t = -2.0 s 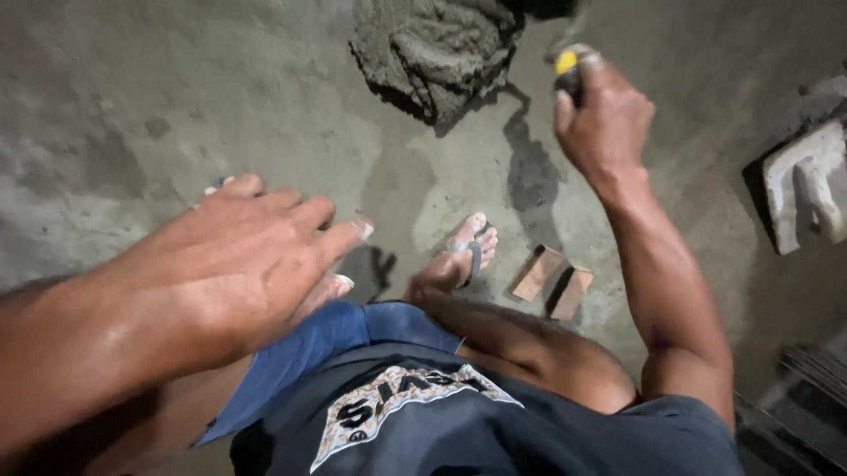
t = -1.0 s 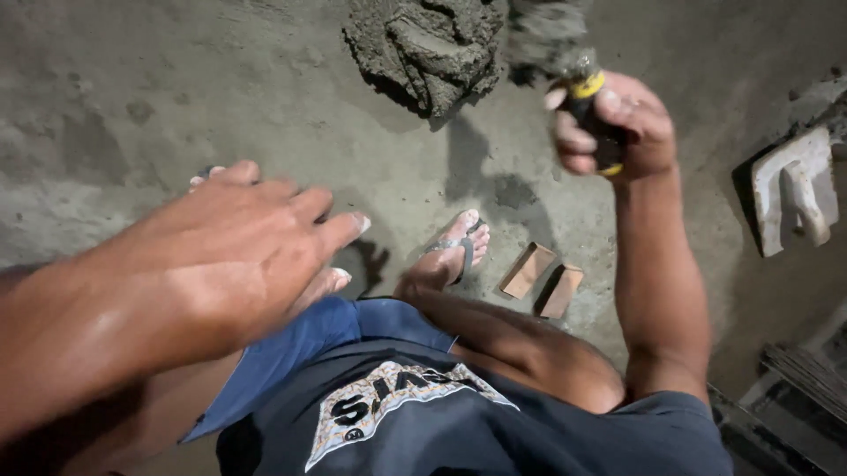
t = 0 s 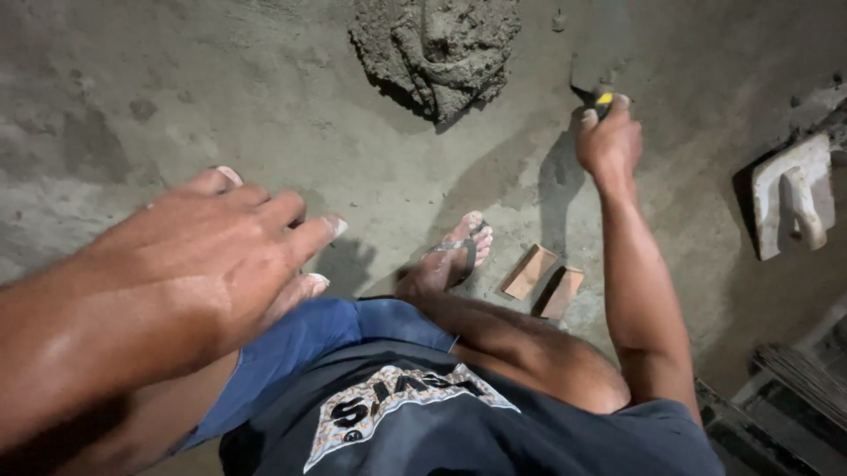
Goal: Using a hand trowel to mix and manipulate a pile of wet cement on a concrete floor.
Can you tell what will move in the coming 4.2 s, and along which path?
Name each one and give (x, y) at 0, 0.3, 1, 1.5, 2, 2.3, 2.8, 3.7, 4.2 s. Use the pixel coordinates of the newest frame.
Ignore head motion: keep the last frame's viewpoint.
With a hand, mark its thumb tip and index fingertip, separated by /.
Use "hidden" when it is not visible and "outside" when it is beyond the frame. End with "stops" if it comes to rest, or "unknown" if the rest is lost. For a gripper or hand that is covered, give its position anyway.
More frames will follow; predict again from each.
hand trowel with yellow and black handle: (602, 77) (556, 77) (516, 76) (471, 82) (500, 167) (489, 89) (523, 87) (537, 7) (510, 44)
left hand: (322, 287)/(315, 246) (318, 291)/(321, 247) (335, 296)/(329, 262) (346, 289)/(345, 256) (333, 288)/(327, 256) (344, 308)/(329, 262) (349, 304)/(330, 269) (339, 305)/(332, 262) (354, 289)/(343, 255)
right hand: (591, 113)/(612, 102) (542, 117)/(557, 109) (531, 120)/(527, 113) (507, 106)/(482, 116) (547, 172)/(540, 173) (537, 102)/(529, 84) (576, 93)/(557, 109) (534, 17)/outside (522, 89)/(529, 75)

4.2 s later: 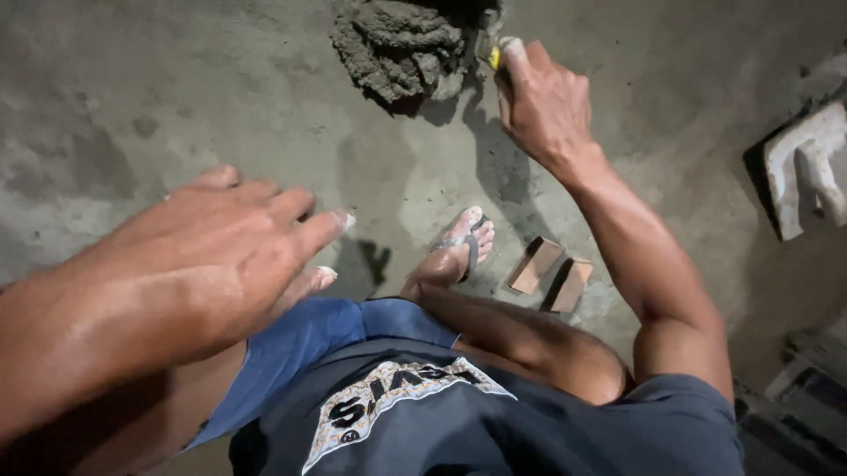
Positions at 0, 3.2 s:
hand trowel with yellow and black handle: (487, 29) outside
left hand: (331, 281)/(321, 249) (330, 294)/(312, 271)
right hand: (502, 74)/(509, 59) outside

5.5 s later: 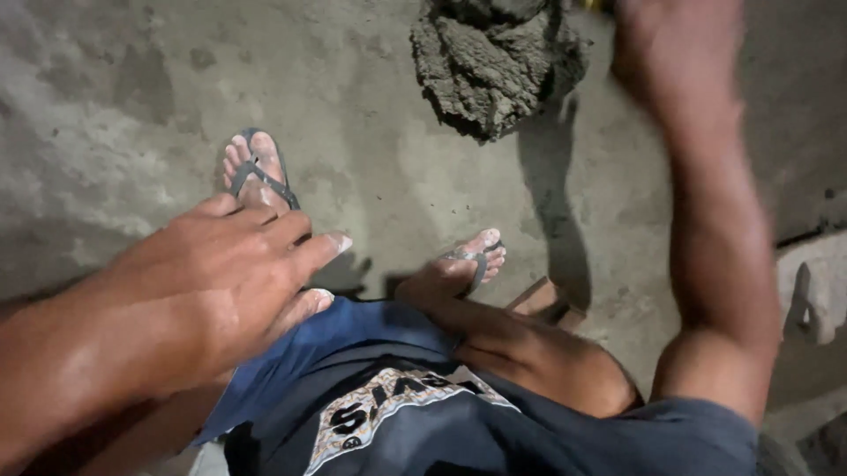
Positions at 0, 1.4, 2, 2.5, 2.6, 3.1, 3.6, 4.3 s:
hand trowel with yellow and black handle: hidden (619, 81) (614, 73) (647, 72) (676, 87) (579, 82) (590, 90) (524, 129)
left hand: (325, 302)/(323, 259) (343, 283)/(346, 245) (347, 278)/(340, 243) (344, 277)/(334, 243) (338, 273)/(332, 242) (340, 288)/(329, 253) (348, 274)/(343, 245) (335, 306)/(329, 273)

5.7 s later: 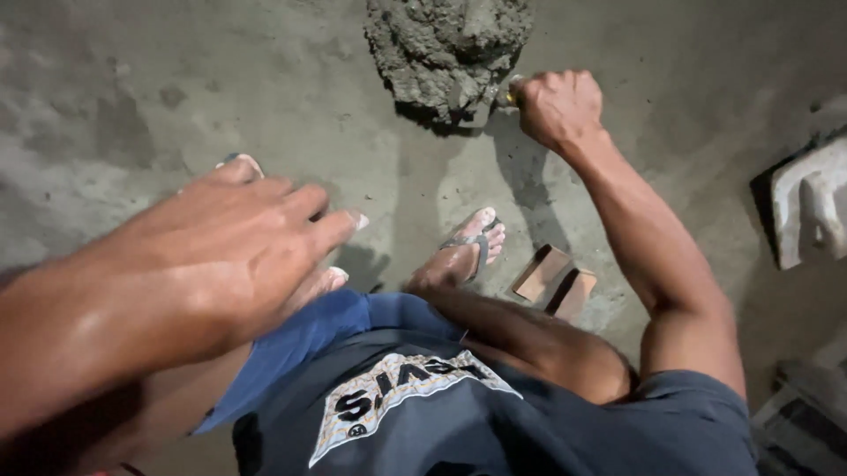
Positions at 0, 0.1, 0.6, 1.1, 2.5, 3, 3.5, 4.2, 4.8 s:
hand trowel with yellow and black handle: (476, 103) (486, 103) (490, 95) (441, 135) (399, 150) (405, 77) (458, 38) (480, 78) (467, 73)
left hand: (342, 282)/(326, 249) (341, 283)/(332, 240) (316, 284)/(340, 222) (347, 272)/(348, 229) (333, 255)/(344, 204) (344, 234)/(390, 199) (348, 268)/(344, 232) (335, 274)/(329, 243) (348, 270)/(358, 226)
right hand: (541, 97)/(536, 106) (545, 93)/(542, 107) (528, 120)/(531, 123) (479, 151)/(476, 151) (423, 192)/(426, 203) (417, 125)/(428, 109) (463, 81)/(454, 74) (484, 113)/(481, 122) (455, 115)/(471, 121)

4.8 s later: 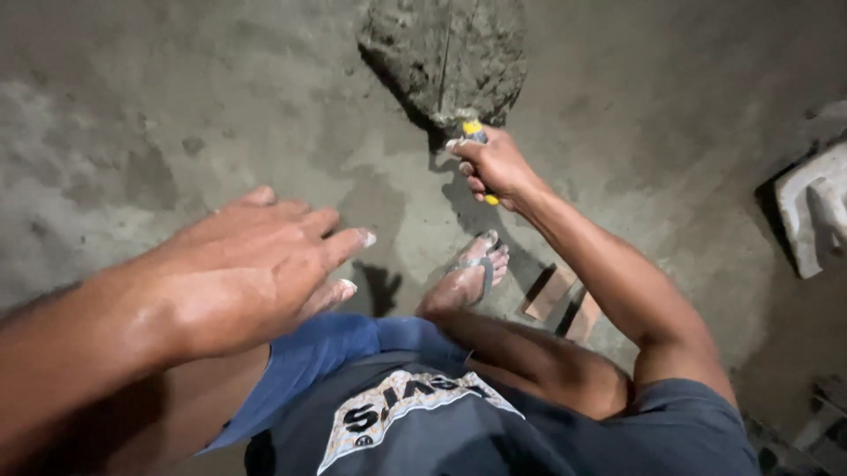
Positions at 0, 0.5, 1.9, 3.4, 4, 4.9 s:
hand trowel with yellow and black handle: (457, 108) (436, 108) (394, 98) (461, 153) (500, 114) (458, 108)
left hand: (349, 294)/(358, 253) (351, 293)/(352, 263) (348, 295)/(359, 245) (348, 291)/(338, 261) (351, 288)/(342, 261) (354, 290)/(361, 254)
right hand: (449, 147)/(463, 152) (429, 141)/(438, 147) (395, 148)/(404, 146) (499, 172)/(498, 175) (515, 156)/(529, 156) (446, 155)/(446, 157)

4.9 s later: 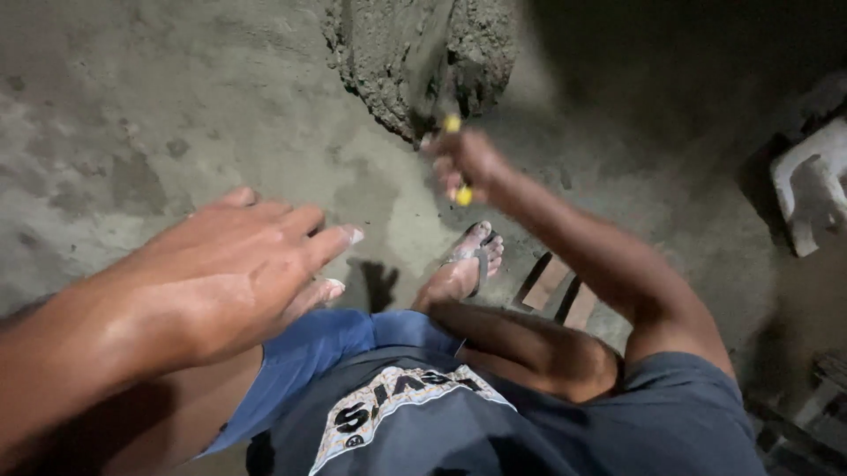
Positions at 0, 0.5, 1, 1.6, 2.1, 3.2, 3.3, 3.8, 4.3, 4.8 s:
hand trowel with yellow and black handle: (443, 95) (484, 75) (441, 93) (510, 50) (496, 42) (447, 69) (445, 74) (448, 99) (409, 72) (389, 83)
left hand: (339, 290)/(346, 253) (333, 287)/(334, 254) (333, 289)/(347, 240) (328, 288)/(325, 253) (335, 284)/(333, 254) (327, 281)/(337, 230) (330, 287)/(339, 236) (324, 286)/(331, 244) (335, 291)/(346, 235) (337, 292)/(343, 247)
right hand: (433, 145)/(433, 147) (461, 129)/(471, 126) (465, 130)/(450, 119) (533, 71)/(555, 78) (535, 69)/(544, 79) (493, 88)/(500, 93) (495, 93)/(505, 98) (501, 123)/(503, 121) (459, 89)/(467, 90) (435, 102)/(442, 97)

